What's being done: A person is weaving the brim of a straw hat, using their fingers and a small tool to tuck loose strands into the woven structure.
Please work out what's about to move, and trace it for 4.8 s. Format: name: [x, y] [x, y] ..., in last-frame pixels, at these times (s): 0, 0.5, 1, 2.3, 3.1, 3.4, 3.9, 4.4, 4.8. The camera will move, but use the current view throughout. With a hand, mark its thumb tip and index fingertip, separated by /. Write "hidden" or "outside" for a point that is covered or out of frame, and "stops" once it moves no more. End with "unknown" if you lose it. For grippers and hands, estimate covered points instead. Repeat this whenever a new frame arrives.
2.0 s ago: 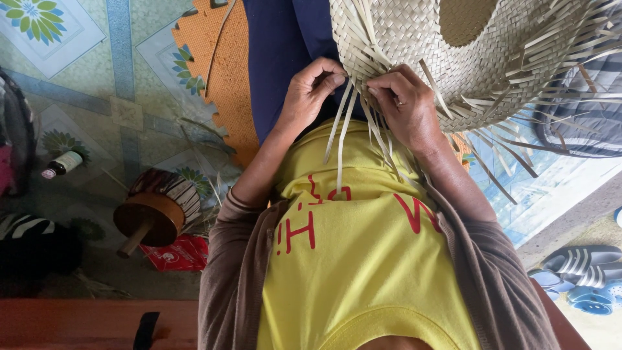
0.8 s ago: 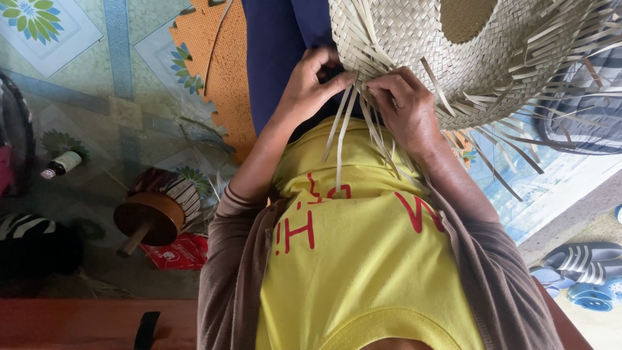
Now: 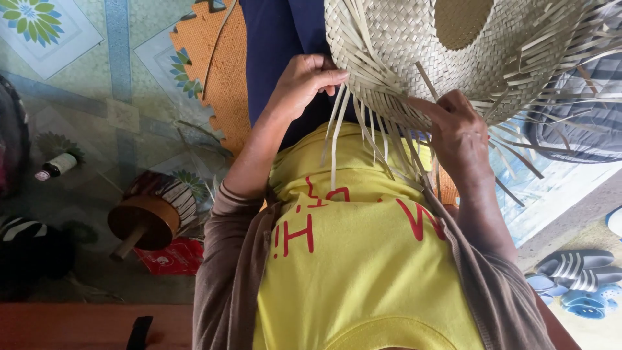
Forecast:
woven straw hat: [452, 37] [451, 37] [448, 37] [452, 29] outside outside outside outside outside
left hand: [345, 78]/[341, 80] [343, 76]/[343, 73] [354, 91]/[347, 69] [349, 89]/[352, 79] [342, 115]/[347, 111] [324, 84]/[323, 84] [330, 76]/[329, 72] [333, 72]/[331, 65] [334, 76]/[338, 70]
right hand: [437, 109]/[412, 101] [391, 106]/[383, 101] [384, 93]/[378, 93] [376, 89]/[366, 85] [359, 84]/[355, 83] [357, 85]/[349, 82] [359, 87]/[352, 85] [359, 89]/[353, 85] [366, 89]/[357, 84]

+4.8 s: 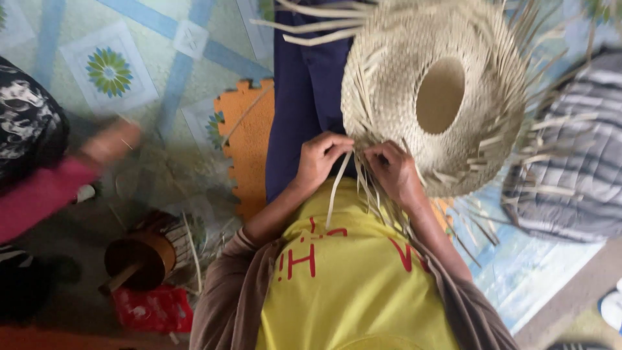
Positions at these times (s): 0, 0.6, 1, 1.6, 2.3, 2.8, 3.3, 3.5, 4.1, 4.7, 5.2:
woven straw hat: [433, 97] [432, 130] [429, 130] [427, 127] [429, 129] [428, 131] [428, 127] [429, 128] [431, 122] [436, 99] [436, 98]
left hand: [349, 144]/[352, 140] [358, 156]/[351, 155] [354, 156]/[347, 160] [353, 146]/[347, 148] [359, 149]/[353, 147] [354, 148]/[348, 142] [347, 139]/[344, 149] [350, 138]/[348, 150] [356, 149]/[350, 142] stops
right hand: [373, 156]/[367, 151] [374, 166]/[372, 162] [385, 165]/[373, 163] [389, 168]/[369, 156] [393, 168]/[374, 159] [423, 184]/[397, 167] [406, 186]/[391, 181] [388, 174]/[376, 168] [383, 160]/[371, 155] [380, 162]/[368, 159] [377, 158]/[370, 154]

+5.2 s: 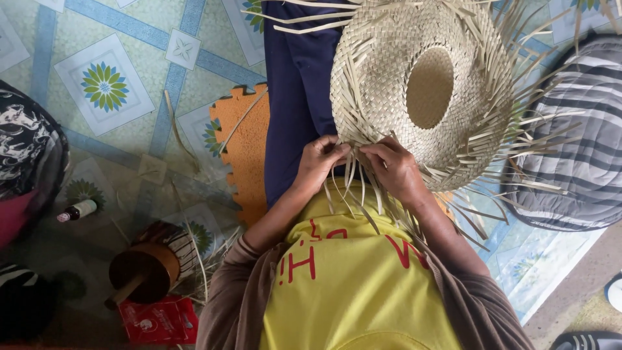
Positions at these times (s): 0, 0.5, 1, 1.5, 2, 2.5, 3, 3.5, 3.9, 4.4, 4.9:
woven straw hat: [422, 90] [421, 114] [423, 120] [424, 123] [426, 121] [423, 115] [423, 95] [423, 93] [423, 94] [422, 86] [421, 109]
left hand: [349, 145]/[345, 142] [330, 143]/[330, 132] [336, 154]/[341, 160] [339, 154]/[339, 152] [342, 149]/[343, 147] [340, 145]/[340, 144] [340, 145]/[343, 143] [348, 145]/[339, 140] [347, 147]/[341, 151] [348, 145]/[341, 150] [344, 134]/[342, 139]
right hand: [369, 152]/[362, 148] [363, 153]/[359, 153] [366, 153]/[364, 153] [366, 154]/[365, 153] [366, 153]/[364, 153] [363, 152]/[362, 150] [360, 154]/[360, 152] [364, 154]/[361, 152] [369, 156]/[359, 155] [379, 162]/[355, 154] [365, 150]/[353, 142]

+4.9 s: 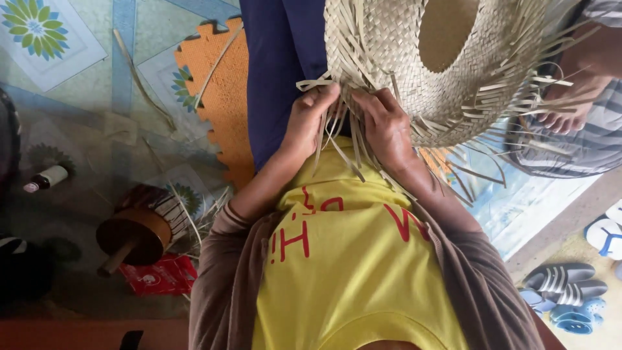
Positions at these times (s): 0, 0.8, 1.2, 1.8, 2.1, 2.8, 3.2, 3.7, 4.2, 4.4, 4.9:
woven straw hat: [435, 51] [438, 27] [436, 29] [431, 24] [430, 23] [432, 63] [436, 70] stops
left hand: [341, 85]/[338, 89] [344, 83]/[339, 92] [344, 85]/[341, 94] [344, 80]/[339, 87] [343, 78]/[338, 77] [341, 82]/[340, 93] [357, 99]/[348, 101] [356, 97]/[344, 106] [348, 102]/[342, 103] [352, 107]/[345, 106] [350, 107]/[345, 110]
right hand: [366, 103]/[351, 93] [369, 108]/[352, 103] [372, 115]/[353, 110] [407, 125]/[390, 124] [420, 141]/[405, 137] [441, 141]/[423, 138] [400, 131]/[396, 131] [383, 121]/[374, 117] [387, 118]/[368, 114] [385, 125]/[369, 121] [377, 116]/[364, 114]

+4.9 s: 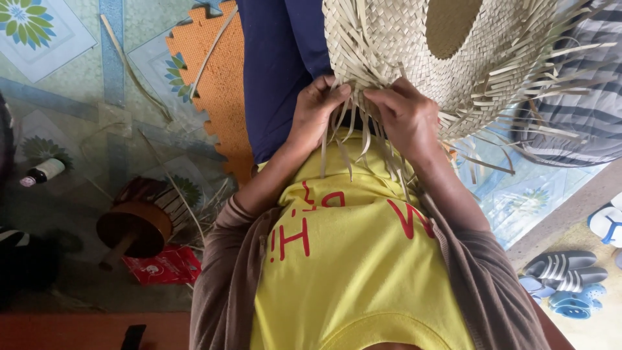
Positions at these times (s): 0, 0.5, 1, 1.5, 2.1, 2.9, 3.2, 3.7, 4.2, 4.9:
left hand: [351, 87]/[345, 90] [340, 87]/[349, 86] [344, 94]/[350, 87] [328, 86]/[329, 75] [347, 141]/[351, 139] [342, 93]/[339, 90] [338, 91]/[336, 87] [344, 95]/[342, 82] [348, 96]/[336, 76] [342, 93]/[337, 94]
right hand: [380, 95]/[365, 94] [377, 94]/[362, 92] [366, 93]/[368, 91] [369, 93]/[366, 91] [373, 94]/[371, 92] [371, 96]/[367, 94] [371, 97]/[367, 95] [366, 100]/[366, 97] [367, 103]/[371, 103] [379, 105]/[360, 97]

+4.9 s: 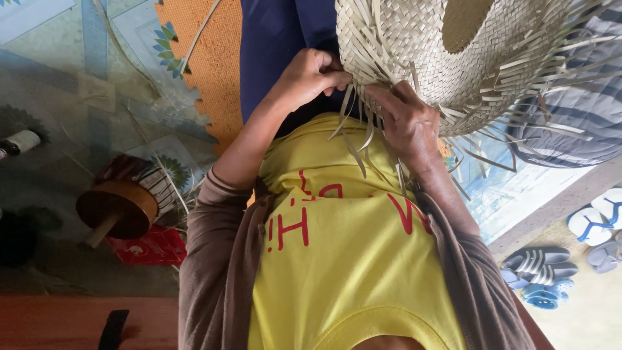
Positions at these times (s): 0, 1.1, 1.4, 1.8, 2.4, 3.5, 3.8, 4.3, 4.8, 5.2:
woven straw hat: [453, 40] [449, 23] [448, 20] [448, 12] [449, 9] [449, 28] [447, 30] [449, 33] stops
left hand: [349, 82]/[343, 83] [351, 64]/[354, 69] [354, 64]/[354, 67] [351, 61]/[346, 52] [351, 56]/[344, 47] [347, 68]/[347, 66] [355, 77]/[345, 62] [355, 86]/[357, 70] [354, 88]/[359, 74] [340, 85]/[347, 85]
right hand: [387, 99]/[369, 88] [373, 91]/[352, 77] [387, 98]/[359, 80] [427, 121]/[404, 105] [431, 129]/[414, 115] [387, 92]/[376, 93] [389, 93]/[375, 89] [389, 94]/[378, 91] [370, 94]/[374, 90] [375, 94]/[372, 90]

